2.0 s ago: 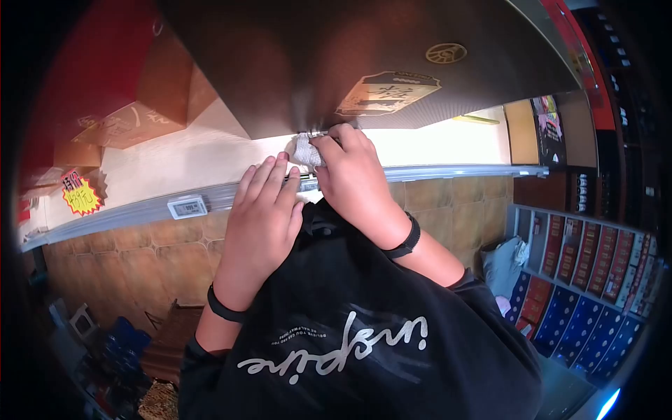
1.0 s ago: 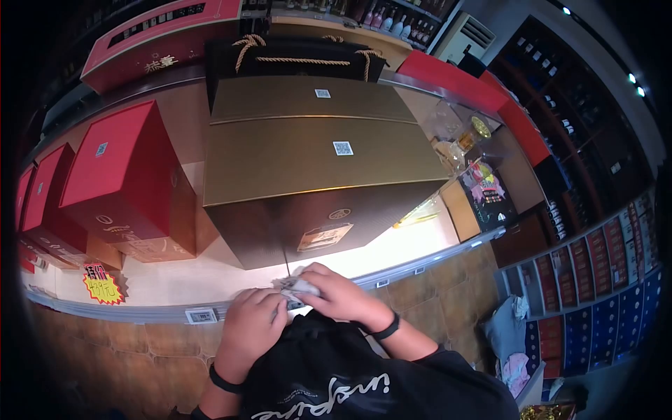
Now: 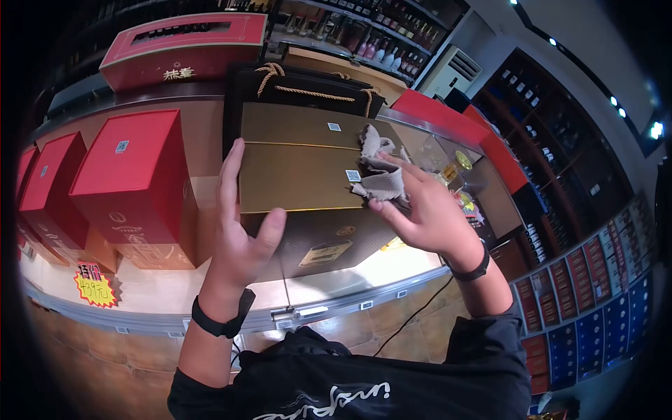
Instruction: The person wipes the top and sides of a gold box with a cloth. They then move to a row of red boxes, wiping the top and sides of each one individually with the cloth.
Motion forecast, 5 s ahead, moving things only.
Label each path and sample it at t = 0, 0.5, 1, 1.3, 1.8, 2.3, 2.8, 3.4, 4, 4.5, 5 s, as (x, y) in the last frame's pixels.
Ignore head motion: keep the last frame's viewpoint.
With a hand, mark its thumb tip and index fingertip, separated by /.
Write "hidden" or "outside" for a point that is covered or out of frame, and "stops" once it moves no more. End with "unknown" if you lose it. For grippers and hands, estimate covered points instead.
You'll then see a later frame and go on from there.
grey cleaning cloth: (380, 173) (269, 181) (316, 168) (405, 168) (343, 155) (248, 163) (426, 172) (390, 223) (426, 183) (377, 236) (414, 219)
left hand: (281, 208)/(243, 144) (259, 203)/(245, 153) (240, 199)/(249, 154) (235, 198)/(247, 151) (230, 193)/(240, 143) (230, 200)/(224, 147) (250, 187)/(239, 133) (415, 193)/(414, 163) (418, 193)/(409, 163) (417, 190)/(410, 165) (420, 188)/(404, 163)
right hand: (375, 208)/(381, 165) (288, 231)/(277, 183) (318, 209)/(327, 167) (404, 191)/(412, 162) (336, 190)/(344, 159) (235, 213)/(251, 159) (427, 186)/(427, 169) (396, 228)/(376, 223) (431, 190)/(412, 185) (383, 237)/(362, 244) (415, 230)/(409, 213)

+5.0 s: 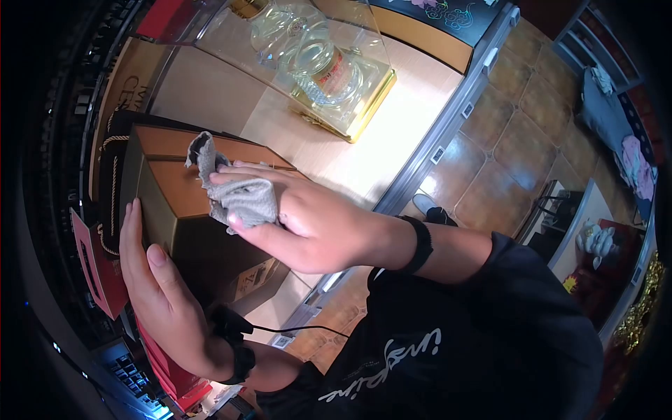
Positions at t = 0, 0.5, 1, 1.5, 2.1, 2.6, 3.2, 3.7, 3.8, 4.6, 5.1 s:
grey cleaning cloth: (237, 194) (291, 170) (276, 189) (196, 209) (178, 186) (259, 166) (287, 174) (297, 174) (299, 179) (247, 253) (228, 178)
right hand: (244, 224)/(223, 200) (296, 183)/(298, 175) (288, 208)/(270, 190) (203, 252)/(176, 187) (158, 207)/(176, 188) (238, 170)/(272, 195) (261, 165)/(292, 190) (272, 174)/(303, 185) (279, 178)/(309, 190) (252, 237)/(227, 210) (215, 175)/(207, 165)

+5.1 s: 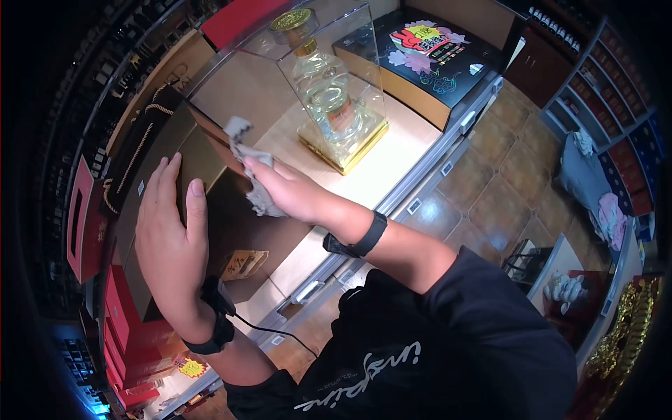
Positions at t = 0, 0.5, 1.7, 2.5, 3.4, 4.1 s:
grey cleaning cloth: (252, 168) (303, 205) (124, 243) (148, 347) (147, 324) (149, 321)
left hand: (194, 181)/(173, 158) (184, 191)/(163, 164) (188, 316)/(158, 313) (178, 371)/(176, 348) (158, 332)/(139, 311) (157, 320)/(137, 306)
right hand: (248, 159)/(235, 156) (287, 179)/(275, 192) (144, 272)/(129, 232) (141, 353)/(136, 342) (124, 279)/(121, 248) (121, 282)/(122, 252)

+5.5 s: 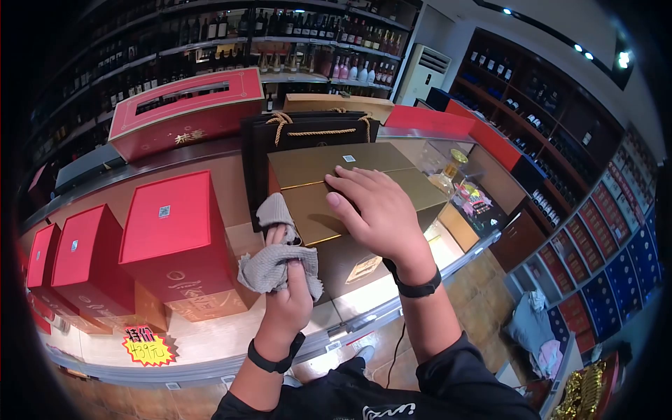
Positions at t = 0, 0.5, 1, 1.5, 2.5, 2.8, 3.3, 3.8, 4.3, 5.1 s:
grey cleaning cloth: (279, 260) (280, 285) (278, 293) (290, 310) (279, 256) (284, 292) (288, 324) (411, 254) (420, 181) (425, 221)
left hand: (295, 259)/(290, 230) (291, 286)/(293, 274) (289, 304)/(290, 293) (294, 312)/(287, 316) (293, 261)/(297, 250) (295, 289)/(290, 296) (277, 297)/(292, 304) (346, 294)/(350, 284) (300, 220)/(298, 182) (298, 220)/(319, 201)
right hand: (334, 199)/(337, 178) (329, 198)/(336, 179) (329, 195)/(333, 182) (330, 195)/(332, 182) (330, 200)/(337, 181) (333, 200)/(341, 181) (345, 306)/(342, 260) (404, 275)/(428, 241) (405, 201)/(411, 188) (418, 232)/(435, 211)

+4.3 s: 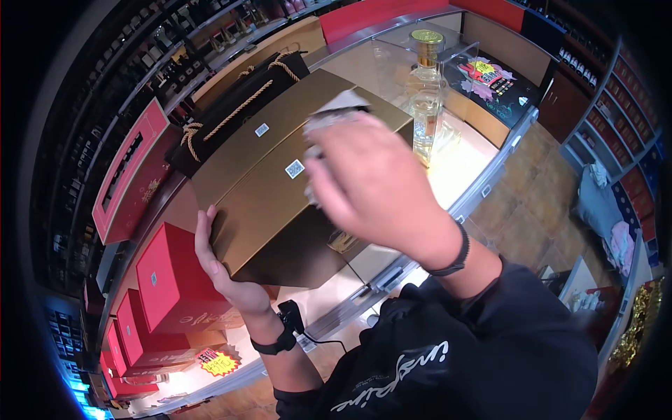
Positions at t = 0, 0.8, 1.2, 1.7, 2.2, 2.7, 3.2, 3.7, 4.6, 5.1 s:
grey cleaning cloth: (331, 126) (383, 169) (261, 250) (297, 289) (414, 199) (276, 276) (339, 198) (386, 220) (246, 323) (262, 325)
left hand: (209, 260)/(203, 210) (209, 260)/(229, 218) (209, 258)/(225, 215) (210, 257)/(229, 214) (210, 259)/(229, 214) (213, 258)/(228, 215) (210, 257)/(229, 213) (211, 262)/(222, 222) (245, 328)/(285, 310) (265, 338)/(264, 310)
right hand: (318, 170)/(320, 145) (381, 186)/(391, 149) (282, 296)/(264, 286) (312, 307)/(314, 300) (417, 191)/(423, 181) (299, 300)/(288, 289) (334, 231)/(341, 211) (383, 237)/(384, 219) (271, 360)/(249, 345) (207, 278)/(203, 242)

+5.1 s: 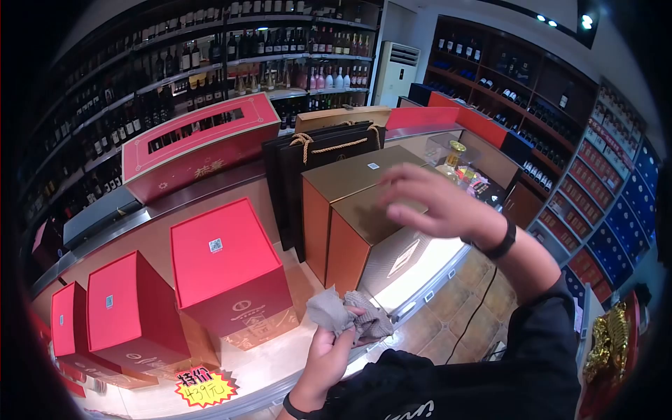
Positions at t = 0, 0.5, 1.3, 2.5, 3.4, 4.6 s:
grey cleaning cloth: (346, 315) (325, 300) (324, 241) (320, 224) (310, 253) (331, 238)
left hand: (349, 327)/(350, 300) (336, 316)/(297, 278) (317, 247)/(308, 226) (325, 229)/(311, 205) (330, 256)/(305, 240) (329, 238)/(322, 222)
right hand: (393, 223)/(384, 203) (394, 182)/(386, 160) (390, 181)/(379, 162) (389, 180)/(377, 161) unknown

